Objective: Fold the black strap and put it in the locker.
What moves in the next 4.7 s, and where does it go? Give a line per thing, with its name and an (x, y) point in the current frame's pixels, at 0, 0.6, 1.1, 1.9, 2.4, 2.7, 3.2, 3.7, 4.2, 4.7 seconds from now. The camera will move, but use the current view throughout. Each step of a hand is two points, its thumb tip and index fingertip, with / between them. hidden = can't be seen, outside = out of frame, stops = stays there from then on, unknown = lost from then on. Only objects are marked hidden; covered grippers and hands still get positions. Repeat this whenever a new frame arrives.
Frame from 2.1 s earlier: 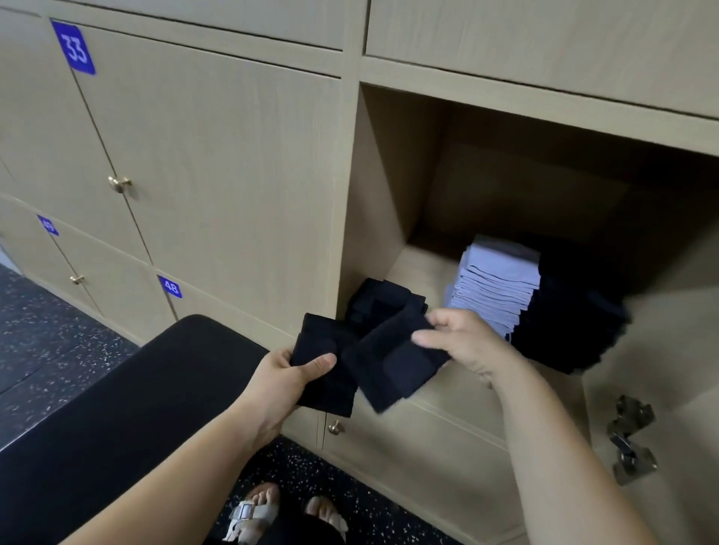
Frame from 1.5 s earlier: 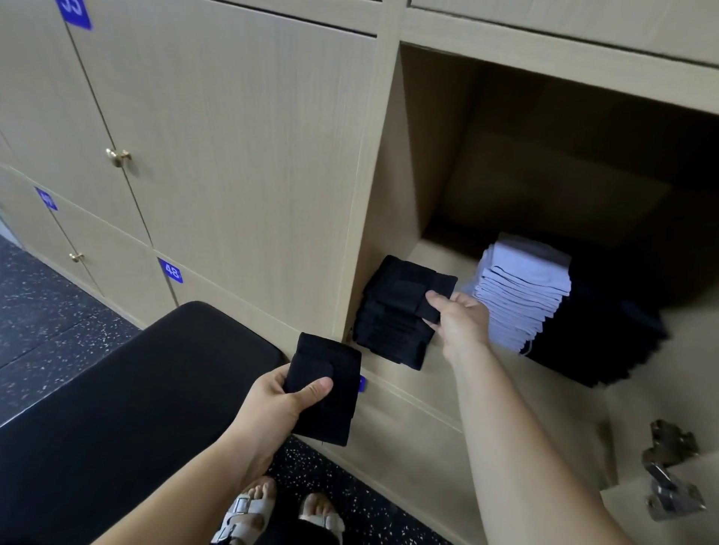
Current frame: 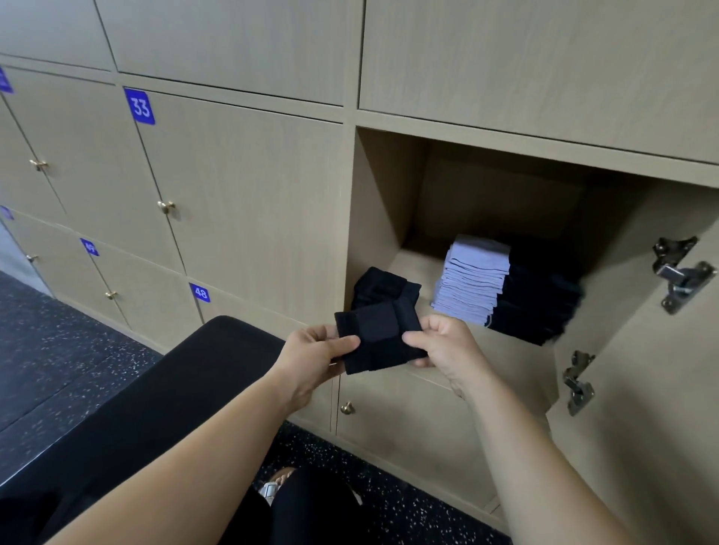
folded black strap: (380, 335) (401, 284) (392, 280) (391, 278) (393, 274) (400, 266) (409, 250) stops
stack of folded black straps: (382, 294) (382, 294) (382, 294) (379, 295) (381, 291) (388, 282) (398, 267) (404, 270) stops
left hand: (357, 343)/(360, 336) (374, 311)/(362, 296) (379, 327)/(370, 306) (388, 346)/(377, 321) (385, 342)/(383, 315) (400, 328)/(390, 306) (408, 309)/(397, 289) (404, 304)/(404, 282) (315, 323)/(307, 288) outside
right hand: (402, 337)/(404, 337) (419, 285)/(421, 291) (405, 280)/(409, 283) (389, 301)/(388, 272) (391, 301)/(386, 273) (399, 290)/(393, 261) (415, 273)/(402, 245) (413, 264)/(411, 251) (354, 305)/(358, 291) (80, 478)/(109, 409)

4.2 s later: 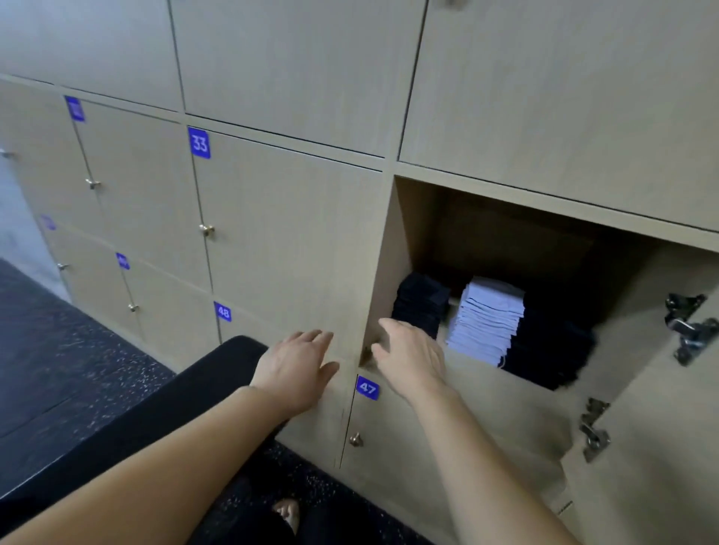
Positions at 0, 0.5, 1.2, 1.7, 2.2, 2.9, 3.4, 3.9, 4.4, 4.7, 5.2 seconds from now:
folded black strap: hidden hidden (88, 527) (88, 527) (88, 527) (88, 527) (88, 527) (88, 527) (131, 485) (123, 489) (124, 475)
bunch of folded black straps: hidden hidden outside outside (3, 542) (1, 502) outside outside outside outside (55, 543)
left hand: (340, 352)/(334, 318) outside outside outside outside outside outside outside outside outside (63, 542)/(34, 543)
right hand: (378, 338)/(381, 324) (116, 486)/(147, 420) outside outside/(38, 533) outside/(65, 518) outside/(115, 484) (146, 485)/(155, 449) (128, 514)/(148, 471) (130, 514)/(178, 461) (154, 496)/(166, 472) (160, 476)/(166, 464)

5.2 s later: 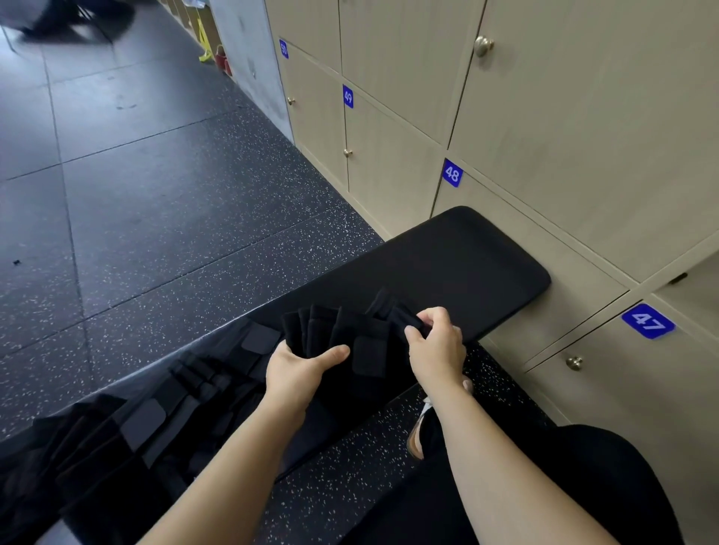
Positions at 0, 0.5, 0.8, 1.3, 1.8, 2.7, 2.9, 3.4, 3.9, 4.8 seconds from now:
folded black strap: (397, 318) (493, 305) (702, 333) outside outside outside outside outside outside hidden
bunch of folded black straps: (336, 345) (371, 318) (498, 314) (668, 331) (641, 323) (646, 325) (658, 327) (665, 343) (648, 329) (632, 319)
left hand: (351, 352)/(327, 341) (388, 323)/(370, 314) (535, 325)/(496, 309) outside/(678, 319) (695, 321)/(652, 313) (701, 323)/(658, 313) outside/(668, 318) (703, 325)/(683, 332) (693, 310)/(669, 314) (669, 295)/(659, 306)
right hand: (412, 326)/(417, 317) (493, 296)/(497, 287) (647, 321)/(657, 305) outside outside outside outside outside outside outside

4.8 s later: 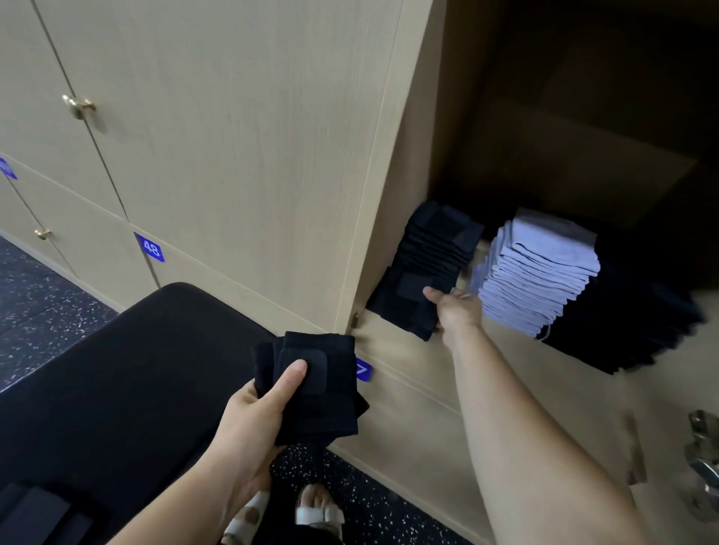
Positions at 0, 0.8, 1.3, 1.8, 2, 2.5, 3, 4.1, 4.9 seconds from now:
bunch of folded black straps: (310, 387) (309, 401) (249, 440) (276, 439) (285, 412) (309, 361) (316, 364) (316, 436) (318, 468)
folded black strap: (407, 300) (409, 340) (409, 340) (409, 340) (409, 340) hidden hidden hidden hidden
folded black strap: hidden hidden (254, 462) (390, 381) (430, 350) (407, 299) (406, 302) (426, 334) (426, 334)
folded black strap: hidden hidden hidden hidden hidden hidden hidden (341, 443) (369, 475)
left hand: (308, 364)/(316, 371) (303, 377)/(311, 375) (219, 410)/(243, 407) (268, 409)/(273, 399) (279, 385)/(281, 381) (301, 336)/(303, 334) (310, 341)/(310, 337) (276, 415)/(303, 408) (317, 445)/(305, 424)
right hand: (421, 292)/(429, 297) (371, 349)/(378, 369) (314, 466)/(323, 481) (423, 381)/(428, 381) (456, 340)/(463, 352) (434, 290)/(438, 288) (430, 296)/(442, 295) (373, 446)/(390, 437) (384, 457)/(383, 425)

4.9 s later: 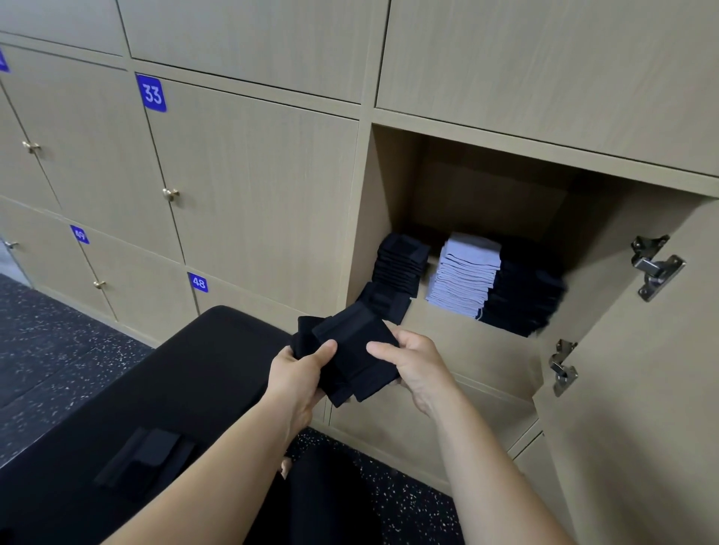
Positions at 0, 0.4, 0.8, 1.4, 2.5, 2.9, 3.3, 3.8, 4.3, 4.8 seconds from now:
bunch of folded black straps: (336, 357) (330, 347) (328, 347) (326, 344) (334, 344) (337, 341) (341, 347) (329, 356) hidden hidden
folded black strap: (359, 349) (359, 336) (377, 319) (384, 292) stops
folded black strap: hidden hidden hidden hidden hidden hidden (349, 335) (353, 348) (384, 327) (406, 298)
folded black strap: hidden hidden hidden hidden hidden hidden hidden (308, 335) (320, 352) (327, 348)
left hand: (335, 343)/(328, 340) (326, 334)/(316, 335) (326, 334)/(319, 334) (324, 334)/(320, 332) (334, 337)/(330, 334) (336, 331)/(329, 328) (347, 337)/(334, 330) (312, 333)/(314, 333) (299, 336)/(303, 332) (309, 330)/(312, 327)
right hand: (367, 348)/(366, 339) (354, 348)/(353, 336) (386, 323)/(390, 321) (398, 288)/(405, 292) (381, 312)/(393, 298) (384, 308)/(392, 293) (348, 327)/(346, 307) (355, 336)/(352, 331) (401, 322)/(397, 316) (420, 306)/(423, 297)

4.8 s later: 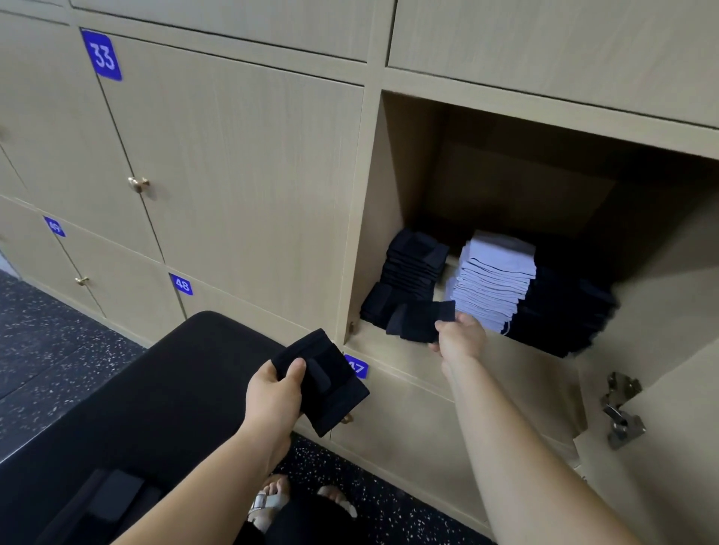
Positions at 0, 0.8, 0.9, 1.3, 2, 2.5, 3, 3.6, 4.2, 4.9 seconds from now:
folded black strap: (421, 320) (386, 301) (390, 309) (390, 309) (390, 309) (390, 309) (390, 309) hidden hidden hidden
folded black strap: (321, 381) (327, 369) (326, 368) (329, 379) (329, 390) (379, 368) (405, 289) (396, 299) stops
left hand: (299, 359)/(304, 354) (307, 348)/(313, 345) (307, 347)/(312, 344) (314, 352)/(319, 350) (307, 365)/(310, 358) (344, 375)/(336, 391) (328, 373)/(316, 355) (333, 376)/(323, 355) (337, 378)/(328, 356) (176, 476)/(168, 435)
right hand: (438, 325)/(440, 312) (398, 303)/(425, 291) (400, 304)/(426, 289) (388, 337)/(385, 325) (350, 421)/(357, 418) (405, 377)/(398, 369) (420, 299)/(424, 300) (413, 303)/(424, 299) (396, 313)/(401, 298) (211, 430)/(220, 387)

